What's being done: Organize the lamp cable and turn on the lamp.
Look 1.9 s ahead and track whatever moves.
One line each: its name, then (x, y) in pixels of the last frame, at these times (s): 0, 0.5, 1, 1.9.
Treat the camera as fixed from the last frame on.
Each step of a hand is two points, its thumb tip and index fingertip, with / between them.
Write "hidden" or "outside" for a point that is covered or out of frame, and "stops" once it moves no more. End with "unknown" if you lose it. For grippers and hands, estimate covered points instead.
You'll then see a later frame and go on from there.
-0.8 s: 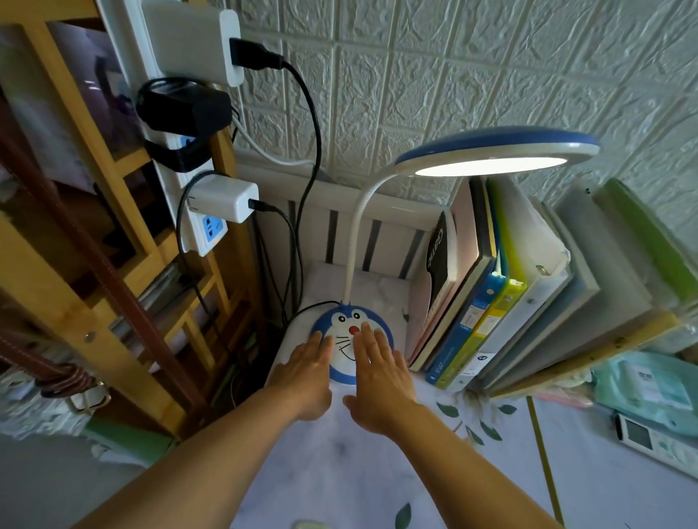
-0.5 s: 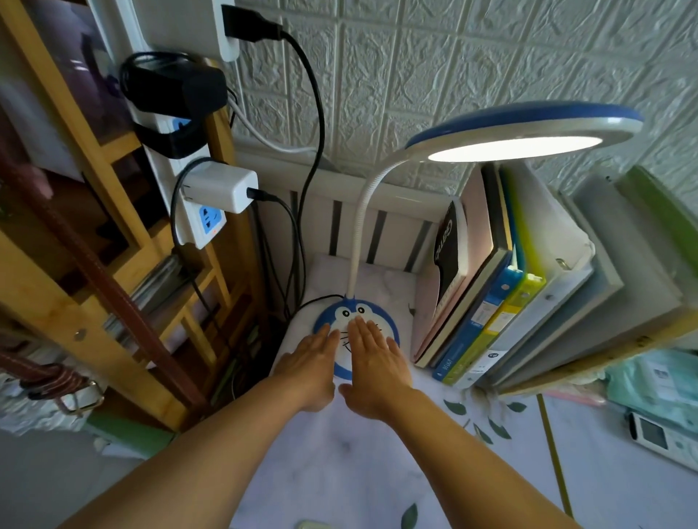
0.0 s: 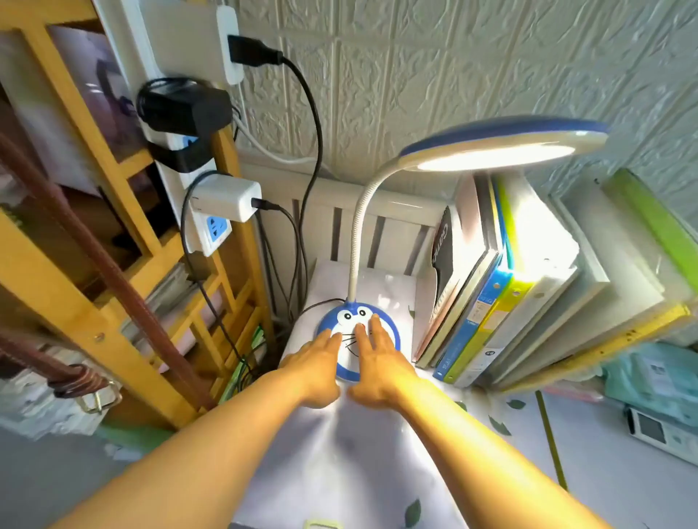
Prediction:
left hand: (336, 385)/(337, 327) (333, 399)/(333, 331) (334, 398)/(333, 331) (339, 396)/(339, 328)
right hand: (355, 385)/(359, 317) (367, 405)/(381, 328) (366, 399)/(380, 327) (353, 391)/(354, 320)

